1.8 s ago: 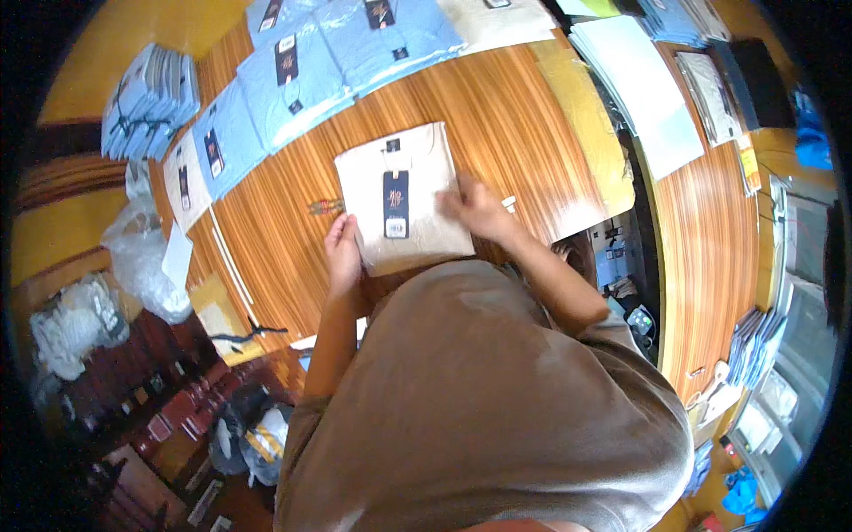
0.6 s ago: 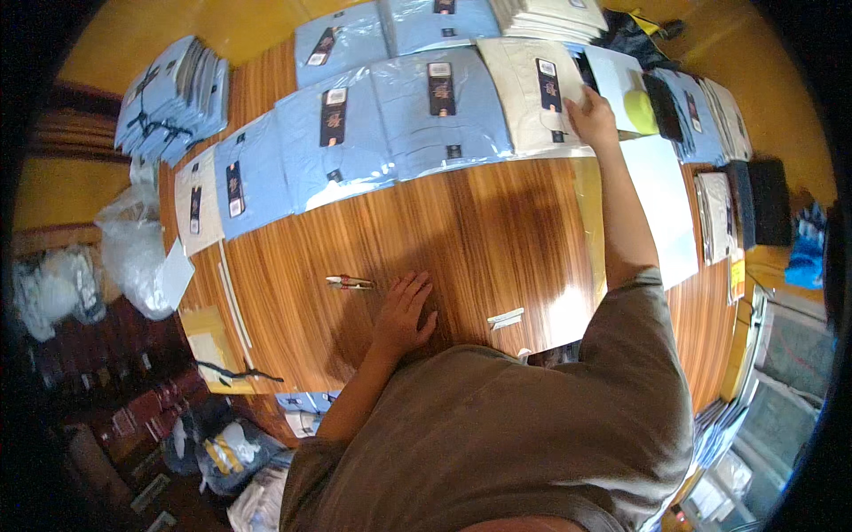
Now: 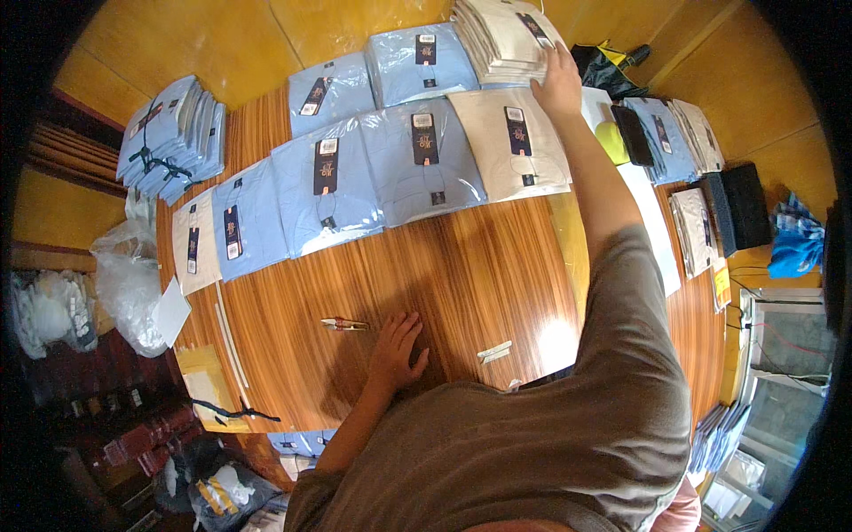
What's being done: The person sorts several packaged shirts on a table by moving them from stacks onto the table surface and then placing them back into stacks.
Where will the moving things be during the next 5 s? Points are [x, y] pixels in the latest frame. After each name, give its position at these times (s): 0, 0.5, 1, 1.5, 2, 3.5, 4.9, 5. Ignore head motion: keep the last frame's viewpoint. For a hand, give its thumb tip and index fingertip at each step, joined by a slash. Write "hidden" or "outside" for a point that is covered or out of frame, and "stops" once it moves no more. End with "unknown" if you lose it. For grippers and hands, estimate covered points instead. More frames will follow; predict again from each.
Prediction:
packaged cream shirt: [516, 29] [475, 71] [422, 320] [421, 322] [422, 320] [161, 340] [199, 242] [199, 242]
left hand: [424, 349]/[419, 325] [425, 346]/[418, 320] [392, 323]/[393, 319] [385, 321]/[387, 319] [387, 318]/[389, 317] [158, 352]/[148, 343] [184, 271]/[168, 264] [183, 274]/[165, 269]
right hand: [534, 75]/[547, 44] [517, 107]/[492, 72] [448, 363]/[441, 344] [470, 326]/[468, 303] [471, 324]/[468, 301] [415, 298]/[452, 278] [409, 304]/[442, 285] [408, 306]/[438, 287]

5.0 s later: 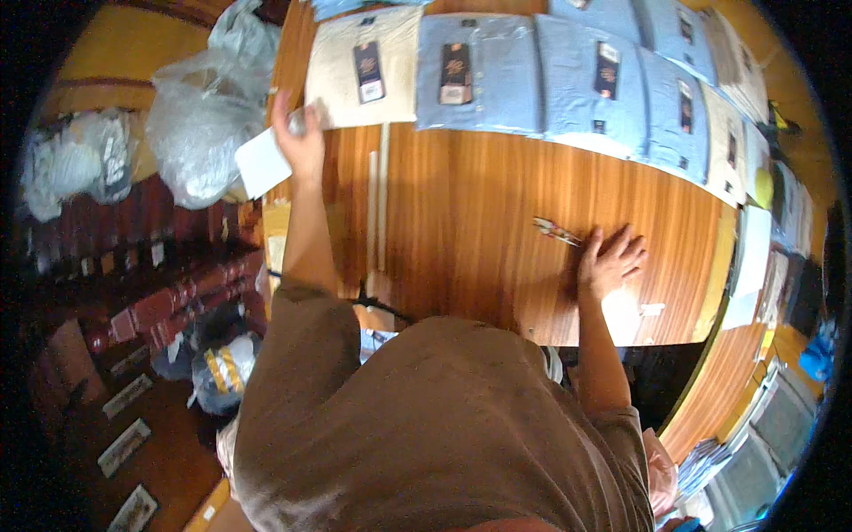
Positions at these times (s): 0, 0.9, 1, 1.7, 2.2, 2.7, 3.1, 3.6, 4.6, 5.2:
packaged cream shirt: [739, 60] [739, 60] [739, 60] [755, 64] [632, 285] [422, 241] [418, 248] [343, 65] [368, 42] [356, 60]
small thread snips: [558, 231] [601, 225] [616, 225] stops
left hand: [318, 105]/[288, 93] [498, 227]/[483, 202] [494, 228]/[481, 204] [518, 233]/[494, 201] [533, 300]/[543, 290] [372, 246]/[373, 248] [375, 253]/[374, 250] [293, 83]/[285, 73] [385, 85]/[351, 54] [459, 187]/[414, 147]
right hand: [598, 233]/[629, 228] [602, 236]/[602, 223] [622, 212]/[622, 202] [783, 91]/[782, 93] [726, 287]/[701, 266] [503, 284]/[506, 277] [455, 276]/[468, 275] [395, 82]/[416, 83] [742, 140]/[735, 140] [728, 68]/[724, 76]

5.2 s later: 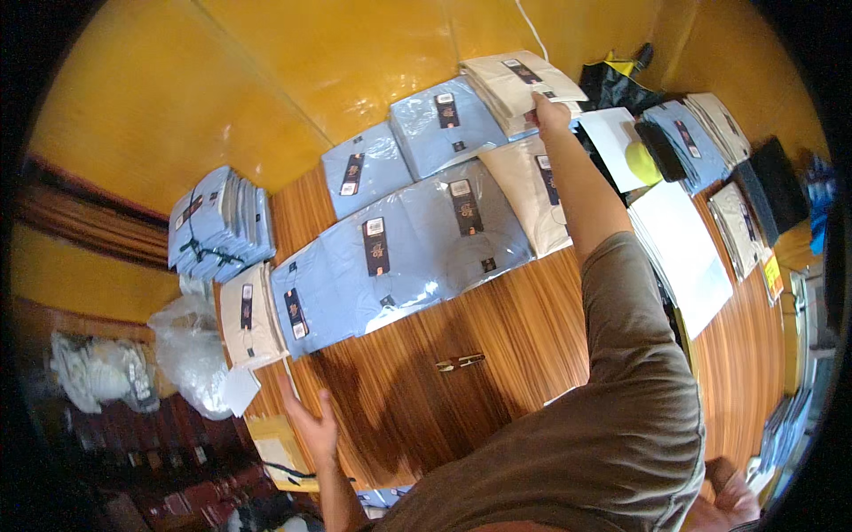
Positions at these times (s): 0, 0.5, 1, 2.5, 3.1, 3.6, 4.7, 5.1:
packaged cream shirt: [523, 80] [481, 276] [414, 419] [270, 455] [298, 482] [322, 471] [280, 405] [280, 405]
white paper sheets: [240, 390] [240, 390] [240, 390] [240, 390] [236, 388] [255, 377] [297, 421] [217, 356]
small thread snips: [461, 362] [461, 362] [461, 362] [434, 371] hidden hidden [408, 390] [408, 390]
left hand: [321, 390]/[283, 376] [350, 437]/[369, 414] [368, 424]/[390, 418] [247, 475]/[244, 469] [283, 514]/[289, 501] [309, 507]/[315, 491] [301, 427]/[289, 411] [223, 364]/[198, 354]
right hand: [532, 92]/[538, 103] [532, 245]/[540, 222] [460, 403]/[464, 388] [441, 372]/[436, 357] [266, 381]/[252, 368] [268, 369]/[254, 345] [345, 432]/[344, 413] [375, 431]/[374, 424]

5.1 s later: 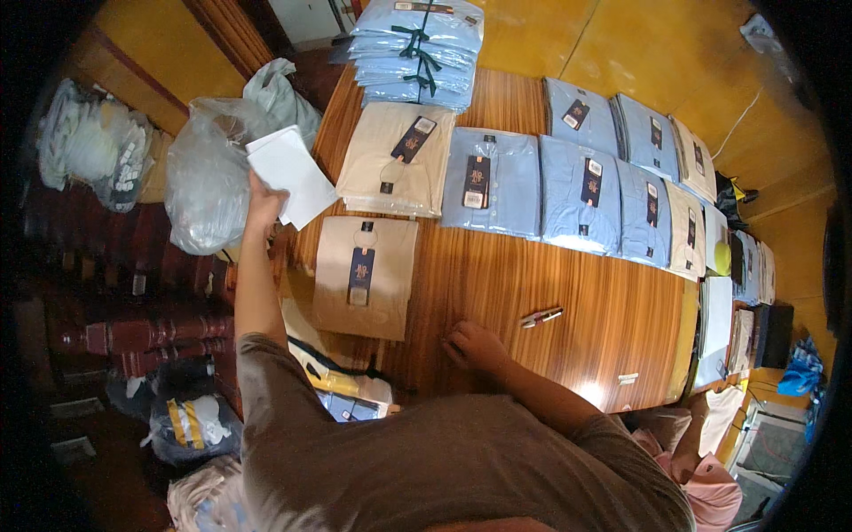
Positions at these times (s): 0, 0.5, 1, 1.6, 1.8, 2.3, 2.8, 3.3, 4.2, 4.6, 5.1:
packaged cream shirt: [695, 157] [695, 157] [695, 157] [679, 153] [697, 153] [686, 183] [453, 369] [450, 358] [366, 272] [364, 273] [350, 271]
white paper sheets: [292, 176] [325, 150] [322, 160] stops
small thread snips: [541, 317] [541, 317] [541, 317] [541, 317] [541, 317] [541, 317] [541, 317] [541, 317] [541, 317] [541, 317] [581, 289]
left hand: [286, 191]/[257, 163] [305, 166]/[276, 156] [495, 321]/[464, 290] [492, 336]/[471, 305] [509, 331]/[488, 292] [541, 330]/[551, 305] [453, 395]/[449, 372] [428, 382]/[424, 375] [332, 280]/[320, 269] [334, 287]/[306, 267] [489, 353]/[477, 322]
right hand: [451, 348]/[453, 340] [442, 352]/[447, 344] [587, 293]/[578, 294] [685, 166]/[680, 168] [701, 154]/[695, 153] [703, 227]/[696, 212] [550, 345]/[551, 322] [552, 330]/[559, 313] [405, 291]/[417, 284] [528, 332]/[534, 322] [566, 314]/[572, 300]

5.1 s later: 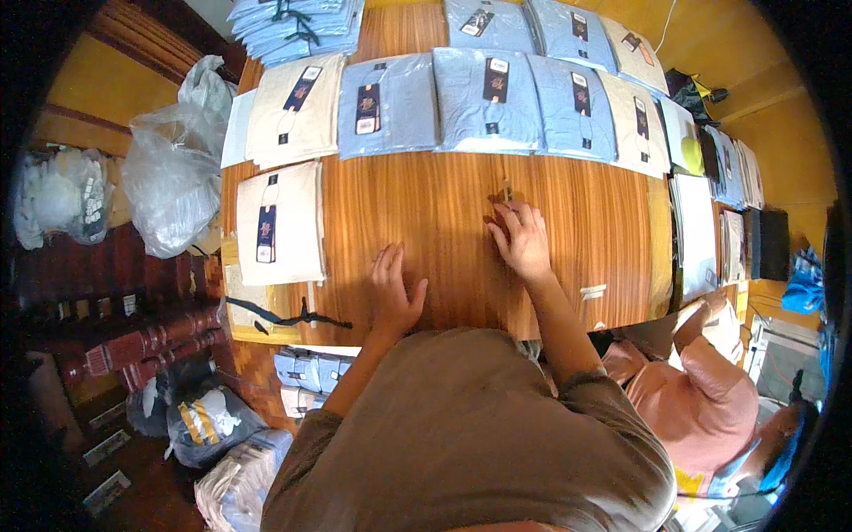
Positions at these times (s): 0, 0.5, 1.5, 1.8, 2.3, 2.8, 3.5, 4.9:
packaged cream shirt with orange label: [635, 53] [635, 53] [659, 66] [588, 150] [418, 251] [349, 256] [275, 228] [281, 223]
small thread snips: [507, 194] [481, 233] [481, 233] [481, 233] [481, 233] [481, 233] hidden [380, 287]
left hand: [420, 279]/[399, 248] [465, 264]/[453, 228] [466, 237]/[452, 216] [484, 163]/[531, 158] [359, 229]/[396, 196] [283, 255]/[303, 221] [275, 276]/[279, 265] [394, 290]/[401, 273]
right hand: [499, 225]/[503, 208] [530, 206]/[524, 189] [664, 75]/[671, 74] [650, 186]/[645, 165] [489, 274]/[493, 262] [412, 285]/[423, 258] [288, 177]/[281, 154] [404, 301]/[401, 283]

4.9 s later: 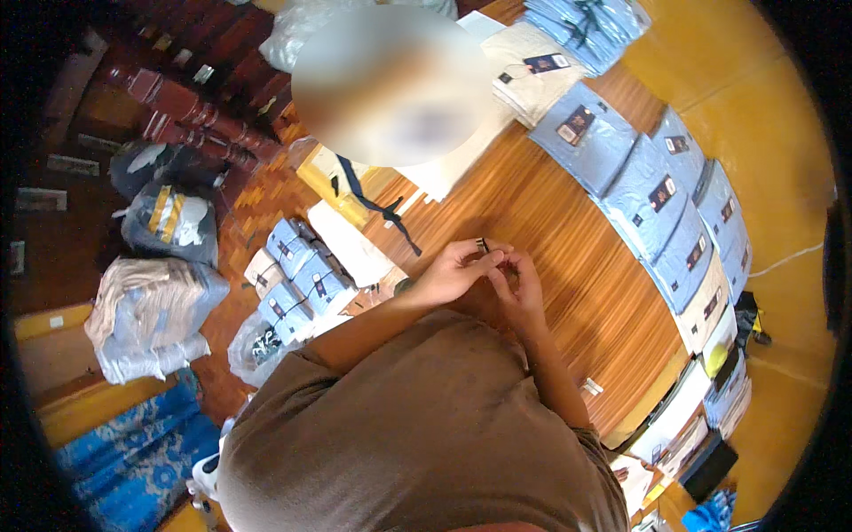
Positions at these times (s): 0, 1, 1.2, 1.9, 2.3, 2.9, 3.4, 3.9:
left hand: [498, 259]/[508, 252] [395, 88]/[393, 80] [416, 69]/[412, 58] [515, 264]/[528, 229] [516, 266]/[527, 234] [511, 268]/[528, 235] [517, 273]/[533, 240] [518, 277]/[533, 246]
right hand: [488, 273]/[497, 258] [510, 307]/[527, 295] [505, 305]/[524, 293] [568, 320]/[596, 295] [562, 324]/[593, 295] [695, 166]/[695, 157] [663, 168]/[666, 133] [670, 173]/[668, 137]

